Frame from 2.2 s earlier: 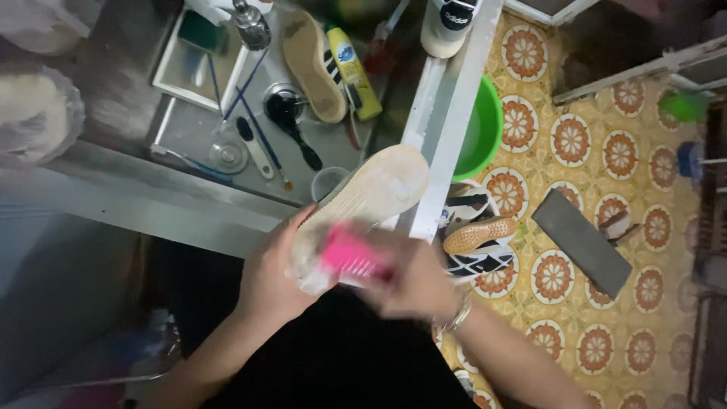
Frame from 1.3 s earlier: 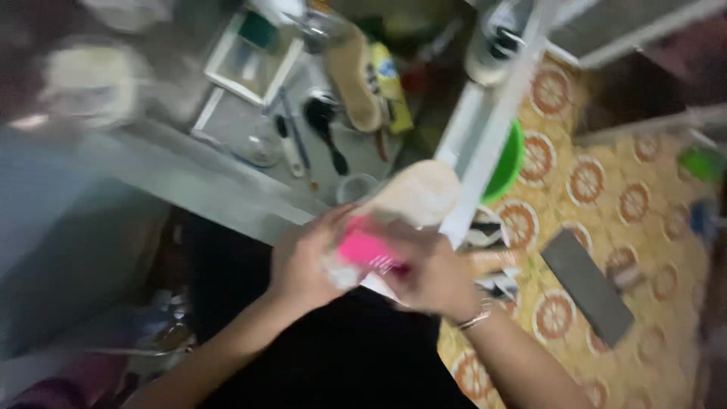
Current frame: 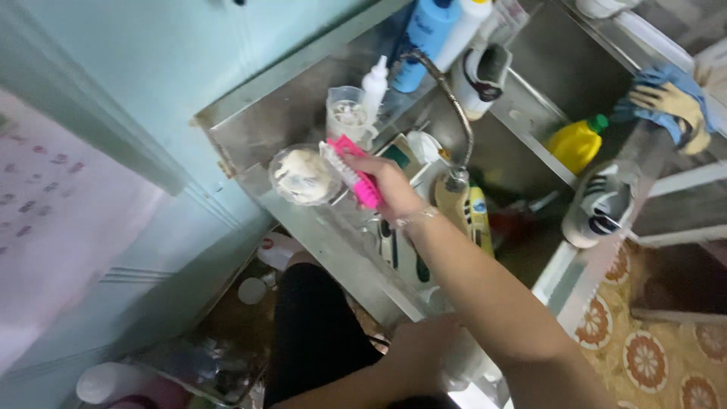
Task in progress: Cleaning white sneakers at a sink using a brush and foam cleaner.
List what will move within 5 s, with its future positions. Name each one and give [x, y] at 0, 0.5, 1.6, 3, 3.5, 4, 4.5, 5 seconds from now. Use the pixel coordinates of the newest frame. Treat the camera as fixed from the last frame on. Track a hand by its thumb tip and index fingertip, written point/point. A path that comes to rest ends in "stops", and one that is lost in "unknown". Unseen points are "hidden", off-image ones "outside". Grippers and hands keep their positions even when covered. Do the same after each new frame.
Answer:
pink scrub brush: [353, 173] [546, 355] [493, 365] [497, 355] [551, 318] [543, 322] [512, 339] [549, 353]
white sneaker with maroon swoosh: [466, 358] [489, 343] [489, 342] [491, 344] [486, 343] [478, 345] stops
left hand: [464, 385]/[469, 327] [464, 383]/[466, 322] [460, 380]/[461, 318] [461, 381]/[461, 321] [455, 382]/[459, 323] [452, 381]/[455, 323] stops
right hand: [353, 162]/[344, 166] [525, 358]/[538, 343] [493, 374]/[507, 368] [494, 360]/[511, 337] [525, 329]/[524, 321] [528, 330]/[528, 317] [518, 341]/[520, 332] [530, 353]/[528, 348]

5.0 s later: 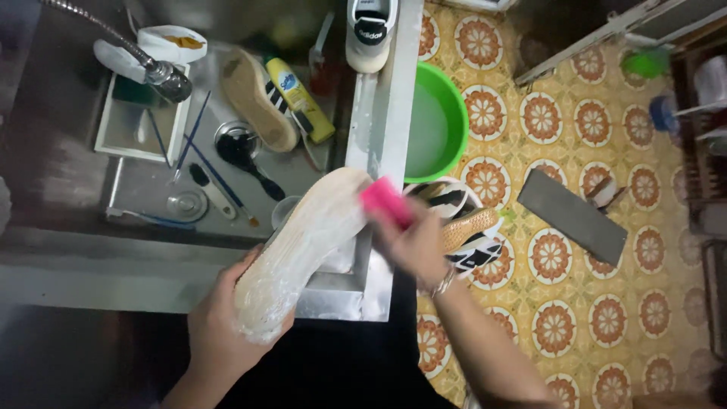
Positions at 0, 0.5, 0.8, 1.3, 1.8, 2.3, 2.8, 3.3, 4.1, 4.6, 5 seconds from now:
pink scrub brush: [387, 204] [310, 264] [297, 281] [252, 318] [277, 281] [239, 330] [313, 259] [334, 249] [362, 202] [400, 165] [359, 210]
white sneaker with maroon swoosh: [302, 250] [302, 240] [300, 242] [303, 244] [299, 250] [302, 242] [291, 248] [295, 247] [287, 259] [291, 254] [278, 254]
left hand: [292, 304]/[254, 253] [294, 300]/[252, 243] [297, 301]/[252, 244] [297, 298]/[260, 250] [296, 300]/[256, 246] [291, 298]/[258, 245] [289, 303]/[248, 246] [288, 304]/[248, 248] [284, 315]/[242, 257] [269, 318]/[255, 268] [288, 315]/[270, 277]
right hand: [367, 219]/[368, 211] [301, 291]/[306, 262] [290, 309]/[283, 268] [270, 325]/[252, 295] [276, 322]/[248, 286] [264, 340]/[233, 318] [306, 299]/[298, 269] [336, 254]/[347, 236] [345, 222]/[350, 202] [388, 175]/[399, 167] [344, 230]/[362, 212]

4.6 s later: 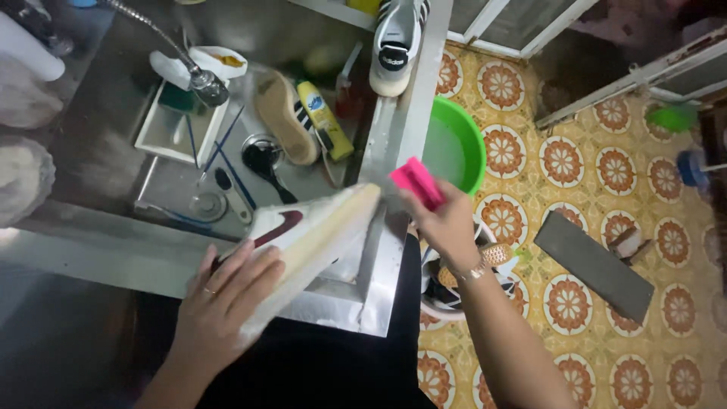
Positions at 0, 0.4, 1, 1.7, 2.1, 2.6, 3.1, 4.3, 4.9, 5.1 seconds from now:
pink scrub brush: [417, 185] [373, 215] [334, 271] [365, 246] [406, 206] [370, 240] [409, 199] [371, 240] [396, 224] [410, 202]
left hand: [273, 308]/[269, 255] [292, 307]/[282, 264] [287, 299]/[274, 231] [284, 302]/[268, 234] [279, 304]/[269, 236] [278, 307]/[268, 238] [280, 301]/[267, 233] [277, 307]/[266, 236] [275, 309]/[262, 238] [271, 311]/[260, 242]
right hand: [404, 192]/[416, 187] [357, 233]/[375, 218] [331, 283]/[335, 262] [349, 268]/[361, 260] [382, 230]/[392, 223] [372, 249]/[375, 230] [391, 223]/[394, 213] [368, 257]/[366, 236] [387, 235]/[391, 216] [391, 227]/[397, 216]

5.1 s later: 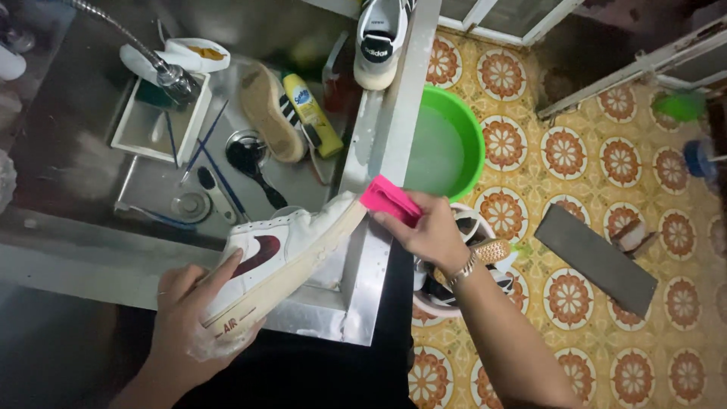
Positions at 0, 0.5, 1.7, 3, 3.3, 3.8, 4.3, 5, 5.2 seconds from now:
pink scrub brush: [392, 202] [398, 195] [339, 219] [329, 273] [344, 262] [336, 278] [343, 274] [307, 310] [360, 256]
white sneaker with maroon swoosh: [276, 266] [222, 267] [91, 288] [212, 253] [215, 261] [214, 262] [205, 269] stops
left hand: [255, 324]/[237, 257] [192, 332]/[173, 256] [209, 255]/[183, 210] [326, 284]/[311, 256] [326, 284]/[316, 243] [320, 288]/[311, 243] [310, 287]/[304, 249] [311, 294]/[305, 253] [310, 298]/[301, 258]
right hand: [374, 230]/[380, 218] [376, 212]/[389, 188] [334, 232]/[337, 218] [315, 278]/[337, 248] [326, 276]/[348, 247] [327, 272]/[340, 247] [332, 271]/[343, 250] [314, 290]/[323, 273] [350, 252]/[361, 248]

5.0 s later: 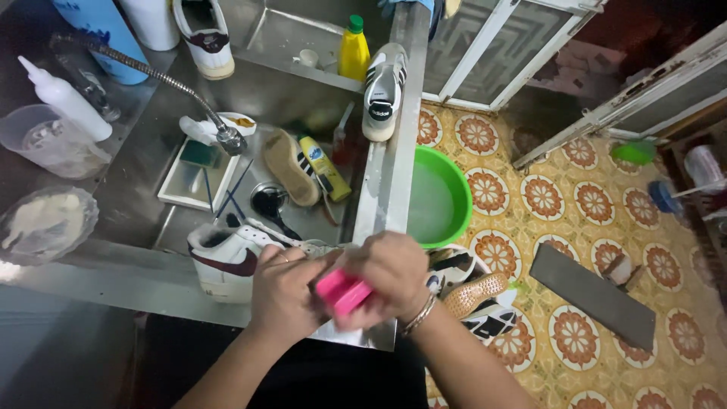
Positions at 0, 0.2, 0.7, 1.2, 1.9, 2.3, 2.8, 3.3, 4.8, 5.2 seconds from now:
pink scrub brush: [343, 291] [384, 250] [355, 293] [380, 261] [373, 266] [368, 281] [346, 298] [332, 293] [282, 334] [301, 311]
white sneaker with maroon swoosh: [259, 264] [260, 266] [260, 259] [262, 266] [304, 257] [306, 258] [295, 262] [280, 266] [262, 285] [262, 317]
left hand: [340, 294]/[336, 255] [339, 295]/[334, 257] [339, 296]/[340, 256] [343, 297]/[339, 260] [337, 296]/[326, 249] [346, 300]/[337, 264] [330, 316]/[316, 274] [315, 317]/[298, 284] [276, 361]/[263, 346] [259, 389]/[250, 361]
right hand: [348, 276]/[357, 259] [375, 248]/[385, 243] [365, 276]/[371, 264] [375, 260]/[380, 254] [360, 271]/[375, 247] [363, 283]/[372, 267] [345, 289]/[349, 271] [321, 300]/[328, 277] [272, 335]/[277, 308] [288, 319]/[292, 290]

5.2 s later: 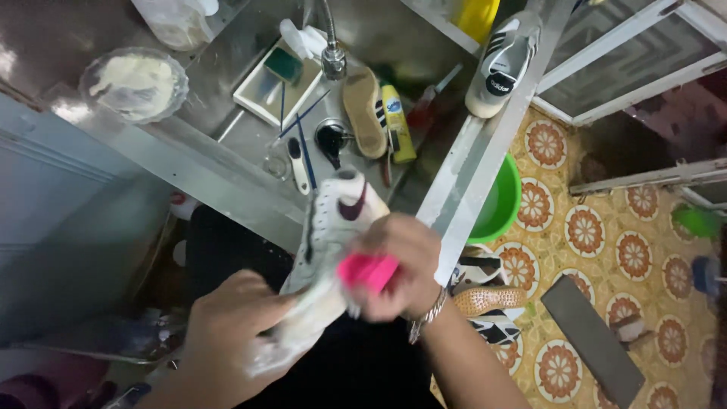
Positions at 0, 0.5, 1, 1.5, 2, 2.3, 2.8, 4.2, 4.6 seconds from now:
pink scrub brush: [367, 272] [371, 220] [335, 241] [368, 199] [320, 252] [319, 256] [340, 245] [370, 196] [377, 193]
white sneaker with maroon swoosh: [324, 264] [284, 281] [280, 275] [279, 270] [283, 267] [286, 273] [285, 274] [280, 266] [283, 267]
left hand: [305, 330]/[304, 302] [248, 348]/[241, 308] [241, 342]/[235, 305] [234, 339]/[230, 303] [247, 336]/[241, 296] [248, 343]/[246, 303] [254, 352]/[250, 313] [234, 334]/[229, 295] [230, 330]/[227, 288]
right hand: [353, 275]/[362, 248] [356, 225]/[373, 217] [335, 233]/[350, 221] [353, 208]/[369, 198] [317, 251]/[328, 235] [308, 266]/[327, 241] [327, 257]/[341, 234] [354, 208]/[371, 198] [359, 204]/[376, 199]

